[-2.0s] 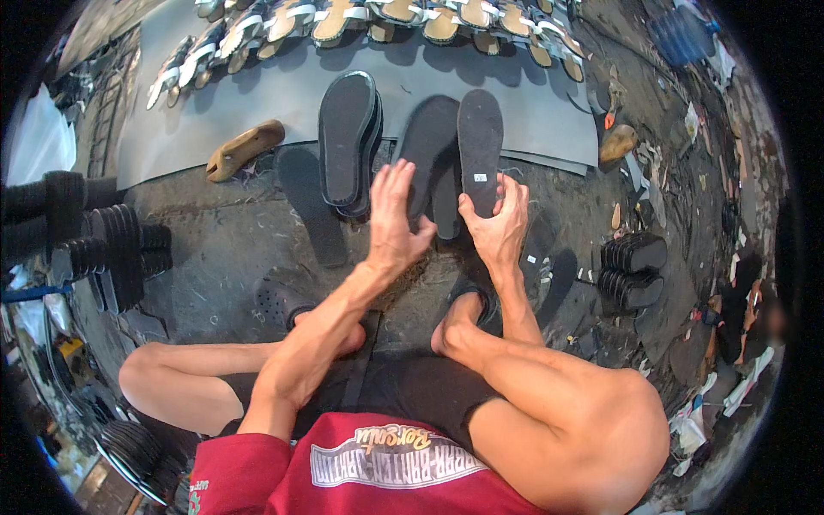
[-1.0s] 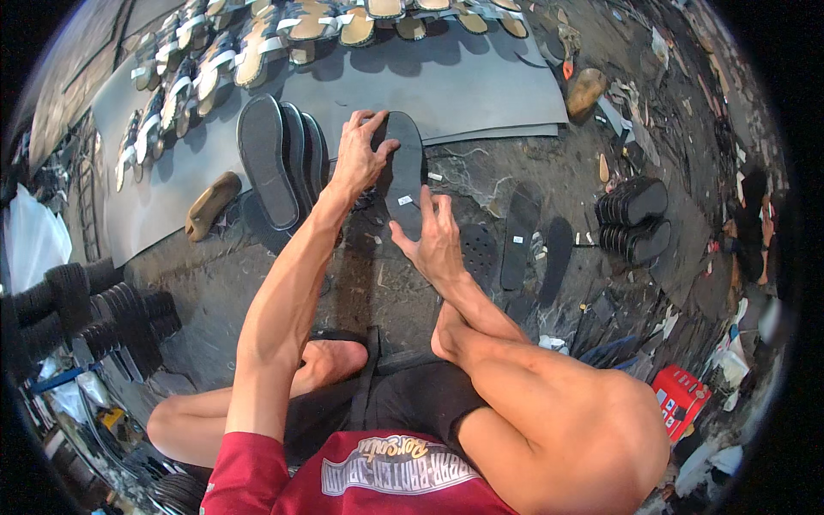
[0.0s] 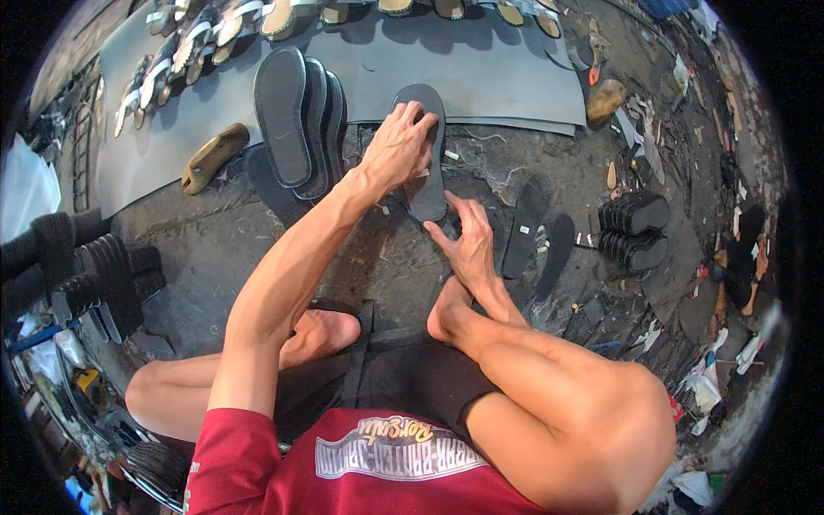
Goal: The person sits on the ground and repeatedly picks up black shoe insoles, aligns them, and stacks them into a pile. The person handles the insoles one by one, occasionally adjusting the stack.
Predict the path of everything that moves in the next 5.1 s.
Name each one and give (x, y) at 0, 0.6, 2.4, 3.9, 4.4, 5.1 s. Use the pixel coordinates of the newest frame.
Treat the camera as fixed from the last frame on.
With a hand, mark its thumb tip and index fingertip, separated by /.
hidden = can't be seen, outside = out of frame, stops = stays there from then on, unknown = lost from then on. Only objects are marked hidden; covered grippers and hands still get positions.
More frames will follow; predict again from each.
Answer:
flat black insole with white sticker: (422, 152) (424, 131) (400, 134) (420, 139) (464, 123) (420, 145)
black rimmed sole: hidden hidden hidden hidden (318, 106) (285, 113)
left hand: (426, 153)/(435, 116) (449, 181)/(443, 144) (421, 174)/(421, 130) (449, 199)/(393, 153) (352, 174)/(306, 131) (415, 120)/(408, 85)
right hand: (430, 227)/(449, 194) (469, 80)/(455, 95) (501, 370)/(497, 353) (418, 186)/(445, 160) (442, 179)/(480, 152) (406, 194)/(440, 159)

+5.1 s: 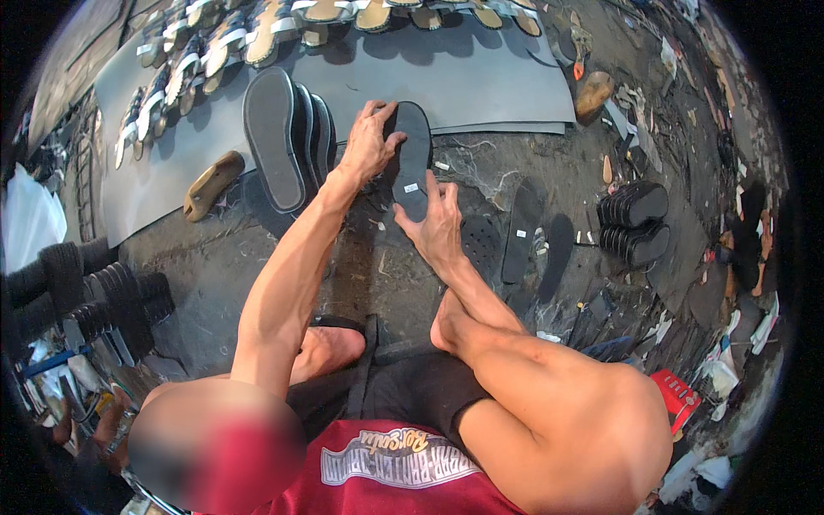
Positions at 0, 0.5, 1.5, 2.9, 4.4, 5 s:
flat black insole with white sticker: (411, 160) (411, 159) (412, 168) (398, 160) (404, 158) (373, 159)
left hand: (404, 135)/(393, 101) (404, 133)/(397, 102) (414, 160)/(418, 125) (437, 174)/(420, 148) (436, 185)/(429, 146) (436, 172)/(430, 141)
right hand: (400, 208)/(431, 171) (401, 207)/(431, 170) (419, 237)/(438, 201) (380, 119)/(384, 122) (438, 267)/(429, 258) (480, 411)/(463, 398)

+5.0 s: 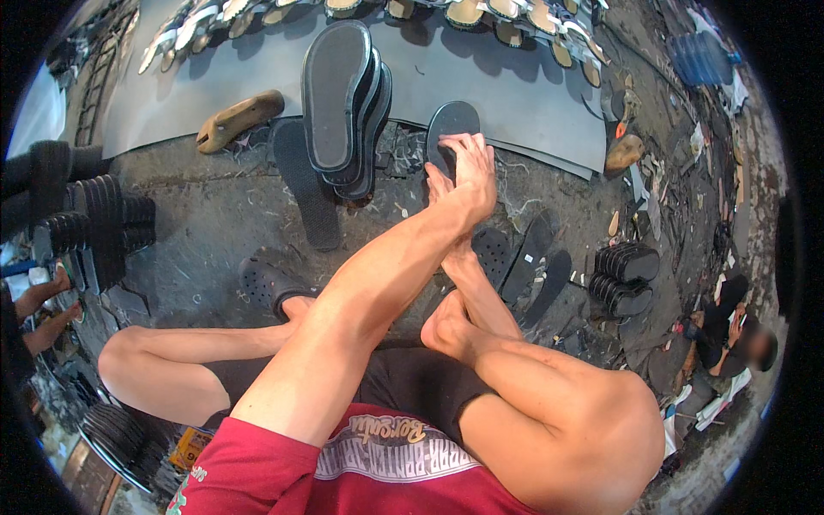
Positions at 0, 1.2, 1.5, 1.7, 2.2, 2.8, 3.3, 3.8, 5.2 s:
flat black insole with white sticker: (448, 148) (453, 167) (450, 168) (448, 169) (450, 163) (537, 185) stops
black rimmed sole: hidden hidden hidden hidden hidden (454, 165) (407, 101) (337, 94) hidden
stack of black soles: (353, 118) (353, 118) (353, 118) (353, 118) (353, 118) (353, 118) (353, 118) (351, 112) (449, 268)
left hand: (466, 177)/(470, 147) (440, 192)/(479, 138) (440, 206)/(480, 138) (439, 207)/(477, 139) (426, 216)/(431, 164) (463, 224)/(421, 170) (415, 177)/(354, 121) (332, 99)/(339, 110) (444, 286)/(382, 233)
right hand: (529, 413)/(526, 398) (431, 221)/(431, 201) (449, 246)/(447, 237) (469, 227)/(467, 221) (463, 194)/(479, 188) (522, 216)/(550, 209) (496, 224)/(507, 213) (490, 219)/(500, 210) (473, 225)/(462, 167)

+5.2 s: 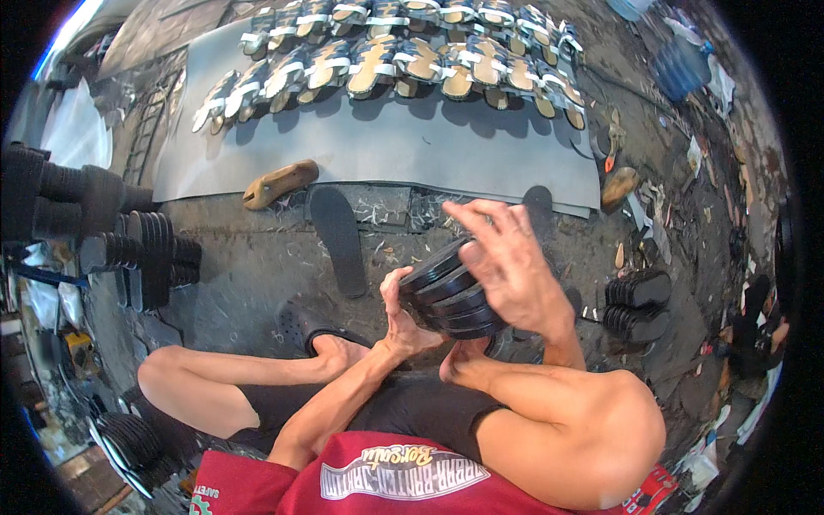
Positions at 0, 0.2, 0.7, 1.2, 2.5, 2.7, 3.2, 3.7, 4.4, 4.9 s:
stack of black soles: (453, 291) (445, 290) (434, 283) (206, 249) hidden hidden hidden hidden hidden hidden
stack of black soles: (636, 324) (636, 324) (636, 324) (636, 324) (636, 324) (636, 324) (638, 337) (639, 334) (623, 357) (565, 379)
left hand: (460, 325)/(403, 274) (460, 317)/(409, 261) (453, 306)/(424, 242) (211, 277)/(191, 255) (98, 243)/(86, 243) (121, 171)/(119, 174) (336, 146)/(330, 161) (396, 169)/(388, 183) (470, 240)/(468, 236) (489, 334)/(518, 302)
right hand: (465, 249)/(458, 210) (453, 250)/(448, 214) (468, 223)/(465, 210) (549, 214)/(537, 209) (536, 277)/(533, 291) (577, 320)/(575, 326) (646, 346)/(626, 346) (648, 333)/(630, 338) (619, 357)/(617, 359) (611, 364)/(603, 344)

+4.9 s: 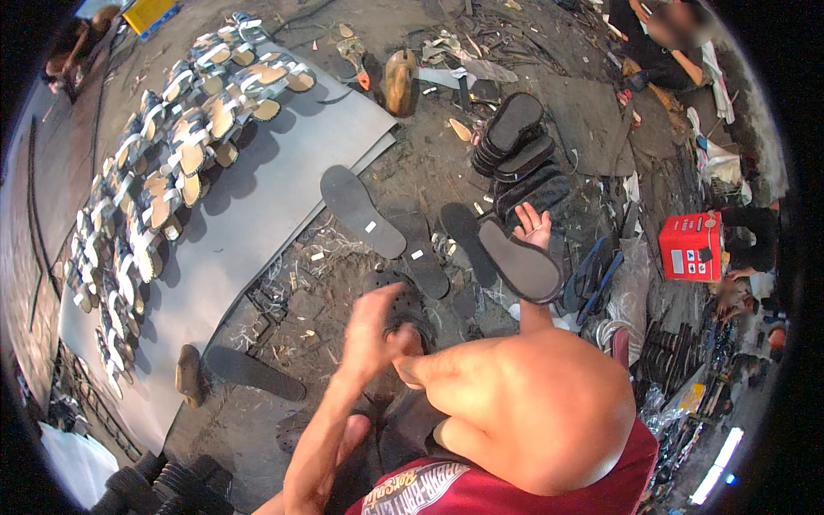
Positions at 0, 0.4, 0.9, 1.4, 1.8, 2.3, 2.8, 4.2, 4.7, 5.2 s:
stack of black soles: (519, 260) (475, 253) (504, 284) (507, 224) (370, 224) (317, 247) (327, 258) (292, 276) (296, 286) (300, 278)
small bunch of black soles: (530, 180) (530, 180) (530, 178) (529, 167) (529, 167) (523, 188) (525, 185) (558, 182) hidden hidden
left hand: (401, 328)/(392, 285) (470, 294)/(491, 259) (479, 308)/(501, 269) (491, 247)/(484, 221) (383, 233)/(374, 226) (330, 256)/(315, 249) (340, 268)/(324, 261) (302, 284)/(285, 272) (320, 293)/(275, 275) (338, 299)/(267, 270)
right hand: (542, 207)/(517, 200) (500, 205)/(495, 211) (534, 157)/(532, 162) (593, 204)/(583, 199) (466, 214)/(494, 191) (505, 172)/(549, 164) (514, 186)/(513, 163) (558, 183)/(565, 189) (336, 287)/(325, 260) (356, 214)/(352, 221)

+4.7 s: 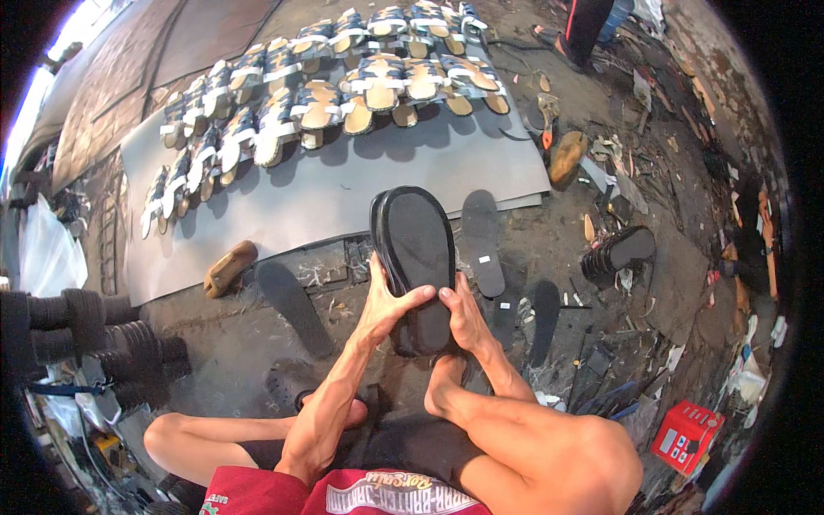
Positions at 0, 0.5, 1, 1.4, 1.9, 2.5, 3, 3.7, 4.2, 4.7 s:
stack of black soles: (415, 268) (419, 261) (409, 310) (418, 292) (414, 272) (420, 264) (422, 264) (402, 246) (408, 242) (416, 242)
left hand: (431, 287)/(387, 244) (422, 300)/(384, 235) (431, 312)/(411, 266) (416, 332)/(377, 274) (418, 317)/(369, 262) (421, 307)/(372, 260) (422, 306)/(372, 259) (401, 252)/(405, 250) (411, 249)/(394, 245) (316, 292)/(269, 307)
right hand: (440, 292)/(438, 263) (489, 244)/(478, 247) (380, 277)/(388, 222) (437, 215)/(439, 193) (486, 232)/(498, 222) (419, 286)/(454, 225) (437, 258)/(452, 226) (520, 245)/(518, 251) (496, 269)/(505, 264) (509, 284)/(523, 275)

